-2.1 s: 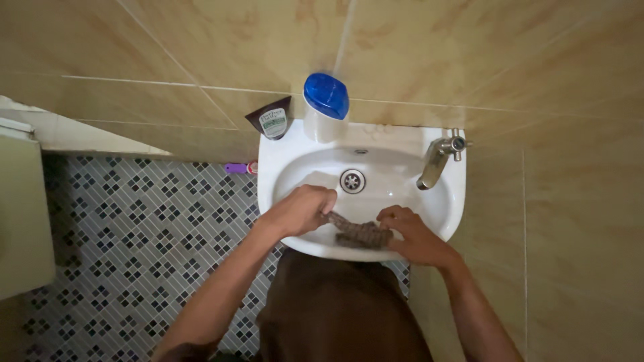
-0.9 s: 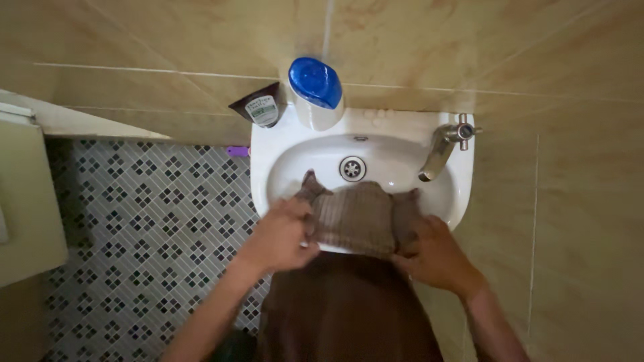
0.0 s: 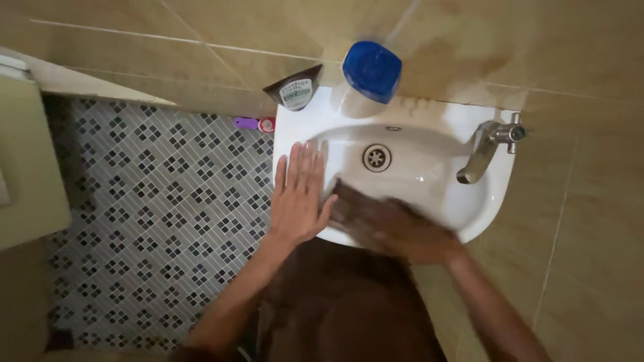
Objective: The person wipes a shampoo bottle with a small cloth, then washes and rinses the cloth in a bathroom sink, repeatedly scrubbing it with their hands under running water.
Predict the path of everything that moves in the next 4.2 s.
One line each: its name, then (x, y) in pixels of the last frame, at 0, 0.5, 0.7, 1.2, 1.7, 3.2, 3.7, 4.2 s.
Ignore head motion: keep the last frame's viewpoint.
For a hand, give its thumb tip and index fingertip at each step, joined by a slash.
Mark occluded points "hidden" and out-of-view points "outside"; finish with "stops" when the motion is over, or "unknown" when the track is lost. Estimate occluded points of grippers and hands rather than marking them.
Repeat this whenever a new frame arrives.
brown checkered cloth: (374, 215) (356, 209) (417, 196) (402, 201) (414, 196) (359, 207) (359, 200) (370, 203)
right hand: (368, 235)/(357, 206) (349, 237)/(341, 215) (392, 211)/(382, 189) (362, 213)/(355, 185) (379, 205)/(383, 190) (338, 231)/(331, 201) (355, 218)/(346, 188) (370, 227)/(365, 198)

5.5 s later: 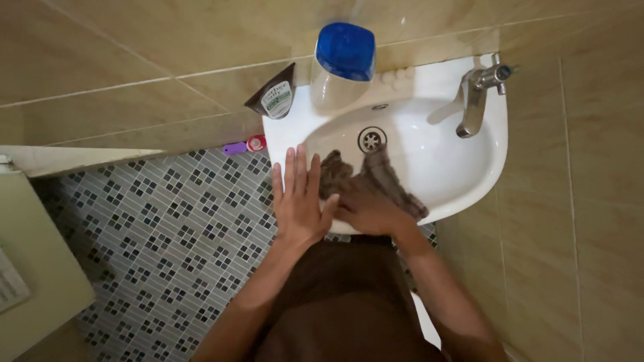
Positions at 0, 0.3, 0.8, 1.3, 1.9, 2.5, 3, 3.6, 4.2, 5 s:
brown checkered cloth: (369, 185) (378, 196) (384, 177) (400, 163) (421, 158) (423, 159) (459, 161) (502, 172) (454, 180) (424, 171)
left hand: (336, 198)/(313, 155) (335, 197)/(313, 157) (351, 185)/(352, 174) (384, 167)/(393, 155) (381, 156)/(361, 126) (386, 165)/(378, 129) (396, 159)/(393, 153) (430, 196)/(420, 178) (477, 181)/(484, 150) (398, 158)/(398, 130)
right hand: (331, 210)/(332, 186) (371, 235)/(365, 216) (429, 190)/(394, 168) (405, 185)/(406, 163) (490, 147)/(481, 151) (477, 157)/(476, 130) (518, 161)/(526, 150) (632, 149)/(619, 141) (508, 148)/(451, 146) (494, 178)/(437, 145)

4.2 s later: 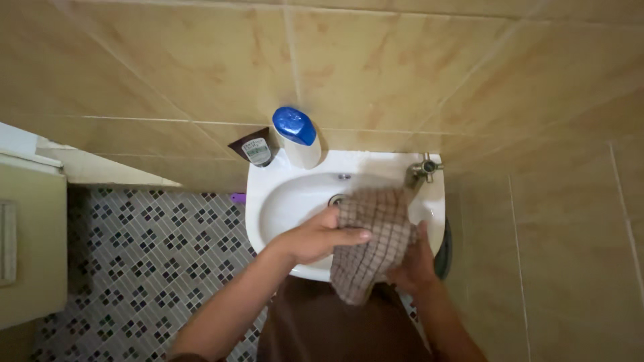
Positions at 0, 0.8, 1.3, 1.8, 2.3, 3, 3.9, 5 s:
brown checkered cloth: (370, 239) (336, 223) (348, 229) (344, 238) (310, 243) (345, 251) (327, 253) (361, 222)
left hand: (366, 234)/(381, 214) (313, 207)/(325, 190) (294, 222)/(305, 226) (286, 238)/(321, 224) (294, 207)/(316, 184) (330, 222)/(347, 209) (291, 224)/(280, 193) (289, 223)/(277, 194)
right hand: (425, 223)/(385, 216) (383, 236)/(353, 206) (399, 227)/(394, 217) (432, 217)/(402, 204) (338, 184)/(294, 187) (353, 208)/(312, 199) (332, 265)/(334, 262) (344, 251)/(349, 225)

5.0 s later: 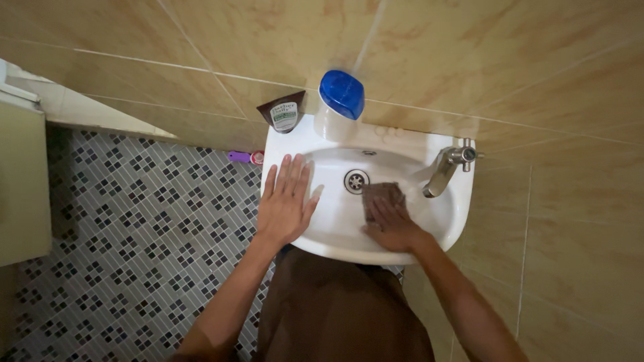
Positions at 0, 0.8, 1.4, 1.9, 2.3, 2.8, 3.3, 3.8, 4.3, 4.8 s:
brown checkered cloth: (383, 201) (384, 192) (422, 221) (464, 192) (466, 187) (464, 184) (464, 195) (465, 185) (462, 170) (462, 174)
left hand: (315, 196)/(306, 164) (316, 195)/(306, 163) (316, 196)/(306, 163) (323, 198)/(312, 165) (326, 196)/(313, 163) (325, 195)/(316, 163) (323, 198)/(314, 168) (324, 200)/(312, 169) (375, 232)/(369, 189) (410, 246)/(399, 202)
right hand: (363, 229)/(369, 202) (365, 219)/(366, 193) (417, 243)/(414, 219) (437, 212)/(469, 183) (464, 198)/(476, 174) (465, 196)/(472, 173) (467, 211)/(473, 188) (464, 201)/(472, 177) (461, 182)/(472, 158) (453, 185)/(467, 161)

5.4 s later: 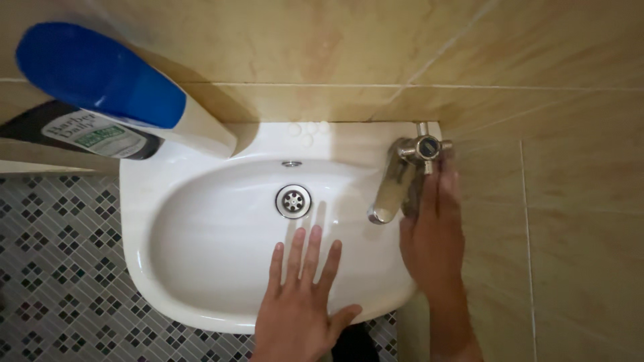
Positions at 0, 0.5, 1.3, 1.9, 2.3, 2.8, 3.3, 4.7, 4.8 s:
brown checkered cloth: (421, 184) (424, 200) (426, 191) (425, 197) (423, 189) (424, 183) (436, 183) (440, 194) (441, 189)
left hand: (361, 308)/(334, 241) (358, 301)/(328, 240) (356, 303)/(325, 242) (354, 299)/(324, 239) (352, 298)/(322, 240) (351, 297)/(321, 241) (358, 300)/(326, 240) (360, 303)/(323, 244) (360, 302)/(322, 243)
right hand: (413, 214)/(432, 169) (415, 241)/(441, 190) (416, 227)/(442, 177) (416, 232)/(445, 183) (406, 218)/(430, 179) (404, 210)/(433, 161) (418, 197)/(447, 134) (442, 200)/(455, 161) (441, 180)/(442, 152)

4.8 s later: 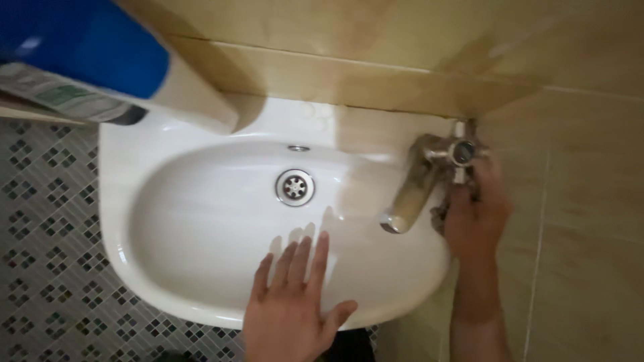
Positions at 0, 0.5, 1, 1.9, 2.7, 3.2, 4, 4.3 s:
brown checkered cloth: (455, 187) (443, 183) (430, 226) (437, 182) (426, 211) (422, 203) (413, 197) (427, 198)
left hand: (352, 300)/(318, 234) (353, 298)/(315, 231) (350, 297)/(311, 231) (338, 293)/(312, 249) (326, 296)/(314, 284) (330, 289)/(321, 260) (332, 301)/(326, 262) (312, 294)/(309, 253)
right hand: (456, 178)/(462, 147) (452, 154)/(472, 117) (421, 267)/(448, 213) (412, 192)/(442, 156) (414, 246)/(443, 194) (419, 222)/(439, 183) (417, 226)/(435, 183) (422, 222)/(447, 177)

